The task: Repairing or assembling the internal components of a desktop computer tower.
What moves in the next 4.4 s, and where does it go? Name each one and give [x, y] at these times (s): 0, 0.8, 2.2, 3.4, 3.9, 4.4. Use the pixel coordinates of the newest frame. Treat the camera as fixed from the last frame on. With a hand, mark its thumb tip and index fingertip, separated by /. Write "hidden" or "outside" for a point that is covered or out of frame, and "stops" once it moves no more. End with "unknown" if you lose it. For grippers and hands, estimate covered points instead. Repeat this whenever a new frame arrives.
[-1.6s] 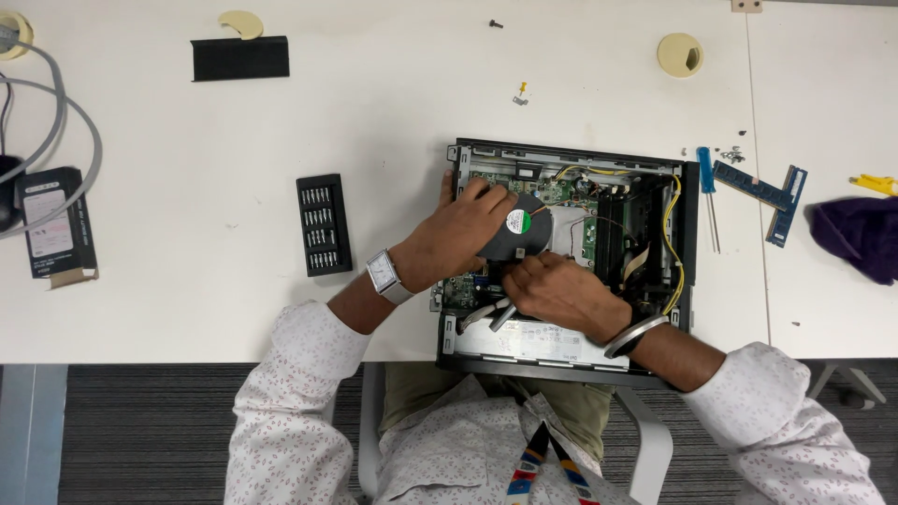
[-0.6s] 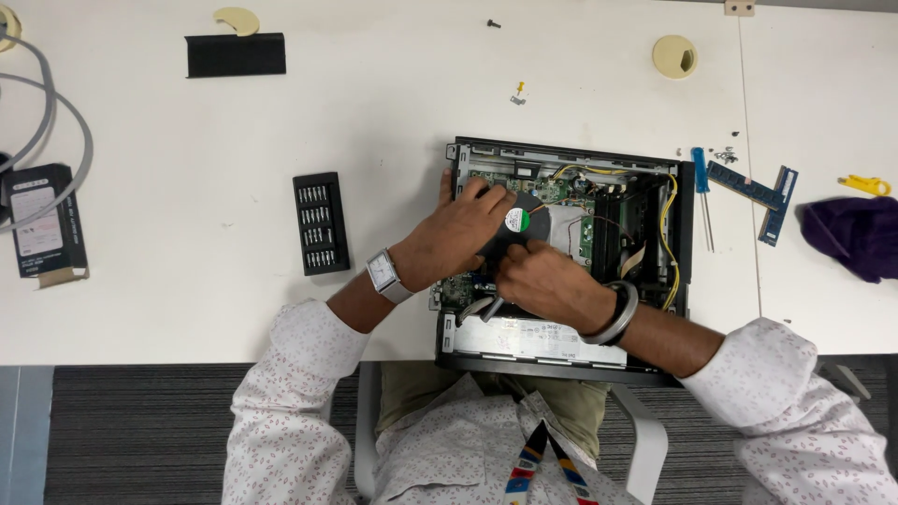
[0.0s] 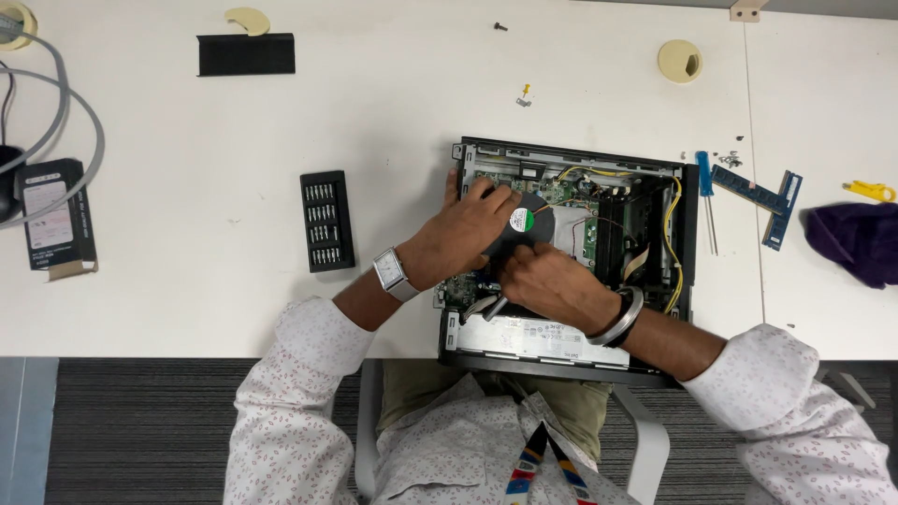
silver precision screwdriver: [502, 300] [494, 265] [557, 248] [572, 250] [538, 259] [538, 262]
left hand: [478, 260]/[515, 192] [483, 246]/[516, 191] [481, 259]/[517, 189] [532, 258]/[545, 255] [531, 268]/[535, 254] [516, 264]/[536, 257]
right hand: [521, 280]/[530, 280] [522, 257]/[508, 240] [538, 260]/[533, 252] [572, 258]/[557, 234] [540, 273]/[546, 263] [551, 269]/[542, 252]

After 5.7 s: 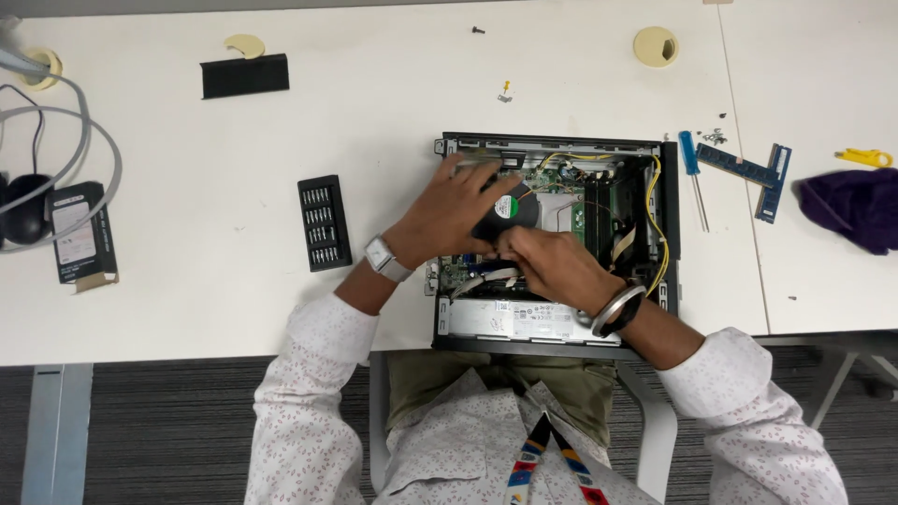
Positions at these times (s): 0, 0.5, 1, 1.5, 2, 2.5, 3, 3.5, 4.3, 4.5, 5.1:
silver precision screwdriver: [516, 250] [523, 245] [523, 243] [532, 238] [535, 243] [536, 242] [544, 238] [529, 240] [524, 242] [535, 238] [662, 231]
left hand: [490, 250]/[514, 180] [485, 251]/[519, 179] [498, 266]/[514, 203] [537, 253]/[524, 235] [516, 251]/[542, 241] [513, 252]/[525, 232] [543, 255]/[536, 230] [525, 247]/[525, 235] [510, 259]/[519, 236] [504, 250]/[512, 233] [497, 246]/[518, 228]
right hand: [521, 259]/[512, 246] [532, 248]/[521, 236] [517, 243]/[520, 236] [525, 249]/[528, 239] [525, 252]/[528, 249] [520, 249]/[523, 241] [531, 245]/[522, 238] [551, 254]/[522, 213] [536, 260]/[542, 250] [543, 247]/[552, 248] [676, 235]/[655, 249]

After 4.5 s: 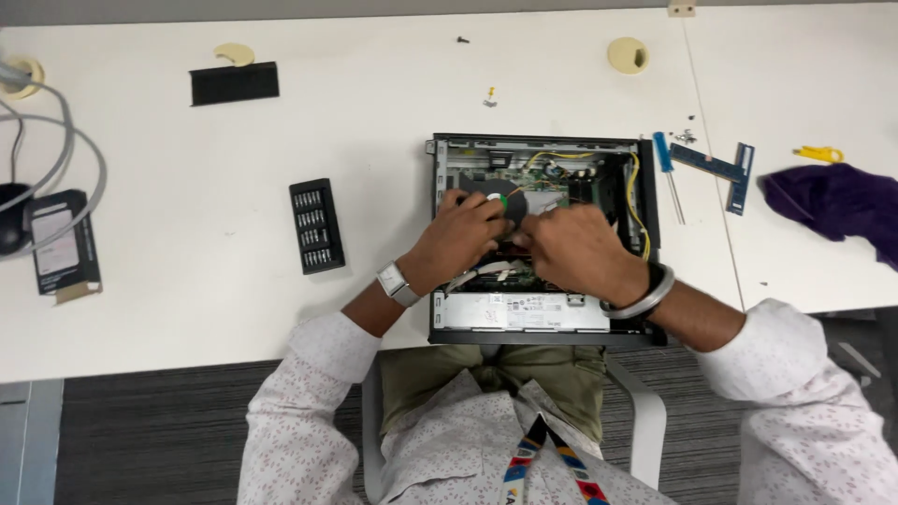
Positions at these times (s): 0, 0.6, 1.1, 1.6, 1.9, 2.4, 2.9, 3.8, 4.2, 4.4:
silver precision screwdriver: [525, 236] [645, 226] [674, 240] hidden hidden hidden hidden hidden hidden hidden
blue-handled screwdriver: [669, 175] [669, 175] [669, 175] [669, 176] [697, 174] [547, 217] [539, 225] [537, 248] [540, 247] [554, 241]
left hand: [495, 250]/[503, 234] [488, 246]/[508, 228] [486, 242]/[509, 226] [488, 239]/[506, 219] [529, 226]/[536, 176] [559, 228]/[554, 196] [538, 238]/[538, 216] [503, 254]/[514, 199] [492, 247]/[501, 204] [496, 244]/[503, 198]
right hand: [534, 244]/[542, 244] [659, 228]/[639, 243] [675, 239]/[678, 240] [671, 188]/[681, 190] [649, 197]/[653, 194] [526, 239]/[525, 245] [539, 236]/[523, 220] [551, 251]/[563, 250] [553, 262]/[570, 250] [560, 248]/[578, 256]

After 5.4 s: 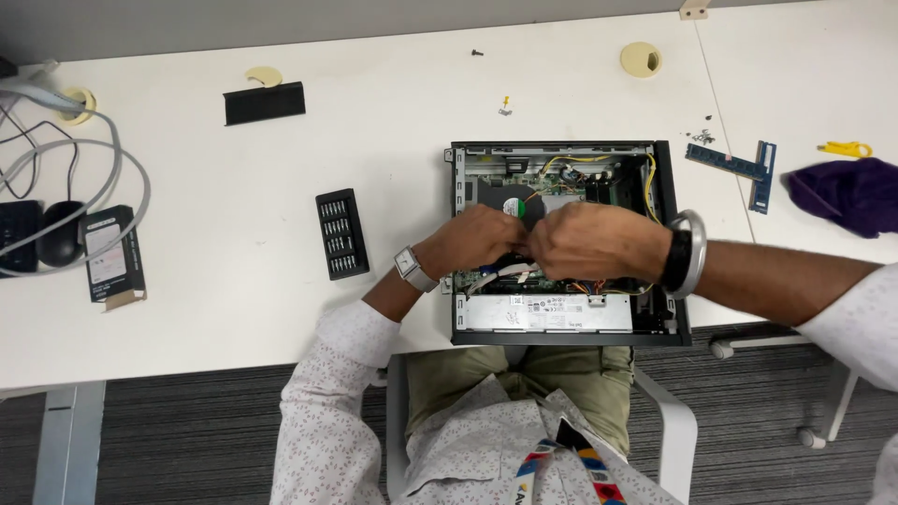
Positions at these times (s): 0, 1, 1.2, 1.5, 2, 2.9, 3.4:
blue-handled screwdriver: [536, 243] [526, 235] [525, 233] [549, 239] [642, 211] [675, 223] [618, 217]
left hand: [515, 247]/[513, 245] [497, 252]/[506, 181] [498, 250]/[507, 181] [503, 247]/[513, 177] [493, 254]/[502, 181] [485, 256]/[495, 181] [494, 264]/[495, 188]
right hand: [552, 245]/[577, 235] [543, 249]/[547, 243] [537, 235]/[561, 233] [555, 262]/[572, 260] [656, 226]/[661, 230] [690, 241]/[684, 225] [631, 234]/[628, 220]

